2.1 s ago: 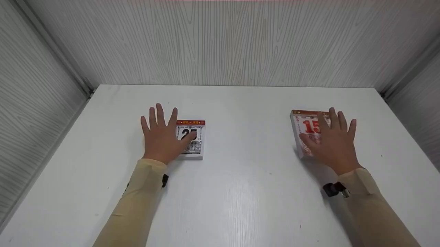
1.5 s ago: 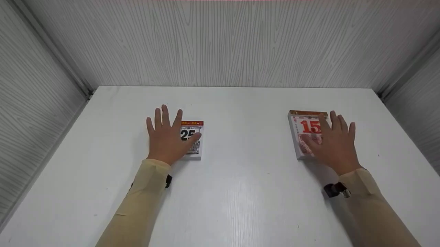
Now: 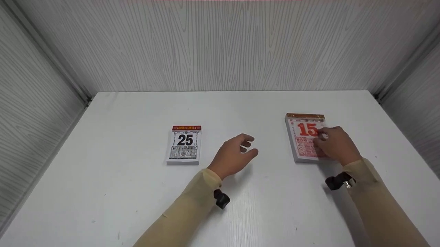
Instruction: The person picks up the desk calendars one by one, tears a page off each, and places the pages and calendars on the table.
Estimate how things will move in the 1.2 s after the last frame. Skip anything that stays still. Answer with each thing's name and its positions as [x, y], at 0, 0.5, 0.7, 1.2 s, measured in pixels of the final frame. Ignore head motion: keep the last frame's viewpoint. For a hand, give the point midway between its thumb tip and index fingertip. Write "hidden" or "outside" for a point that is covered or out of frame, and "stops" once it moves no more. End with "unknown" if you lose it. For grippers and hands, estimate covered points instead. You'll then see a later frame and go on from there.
large red-print tear-off calendar: [309, 138] [297, 144] [290, 148] [280, 153]
left hand: [253, 142] [262, 151] [265, 153] [265, 163]
right hand: [312, 134] [299, 140] [292, 144] [284, 150]

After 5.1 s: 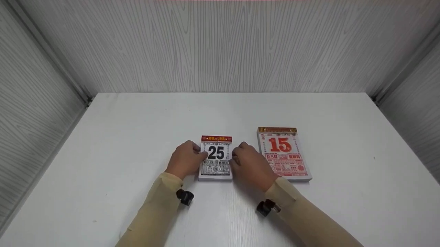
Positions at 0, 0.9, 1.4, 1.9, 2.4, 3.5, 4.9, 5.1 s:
small black-print tear-off calendar: [216, 158] [223, 143] [227, 140] [231, 138] [234, 136] [229, 135] stops
left hand: [200, 149] [208, 131] [211, 128] [216, 127] [217, 124] [212, 121] [216, 131] [218, 129]
right hand: [228, 155] [235, 141] [238, 134] [240, 132] [243, 129] [224, 141] [227, 140] [229, 136]

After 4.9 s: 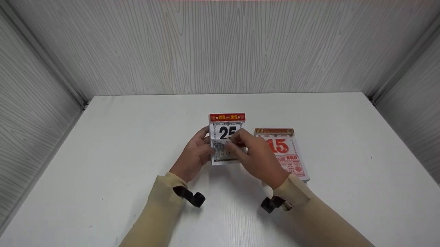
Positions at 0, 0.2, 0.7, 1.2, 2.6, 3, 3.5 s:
left hand: [213, 133] [215, 131] [213, 124] [211, 121] [213, 125] stops
right hand: [223, 142] [225, 138] [219, 144] [222, 137] [226, 136] [228, 133] [230, 133]

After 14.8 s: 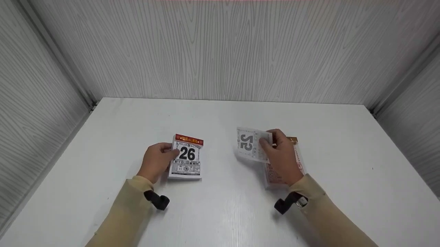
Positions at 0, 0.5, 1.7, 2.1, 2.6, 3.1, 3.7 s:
calendar page numbered 25: [253, 145] [251, 146] [228, 163] [228, 163] [216, 163] stops
left hand: [174, 144] [170, 146] [170, 148] [173, 149] [173, 149] [172, 143] [215, 137]
right hand: [258, 134] [253, 137] [219, 169] [227, 172] [214, 176] [222, 166] [264, 144]

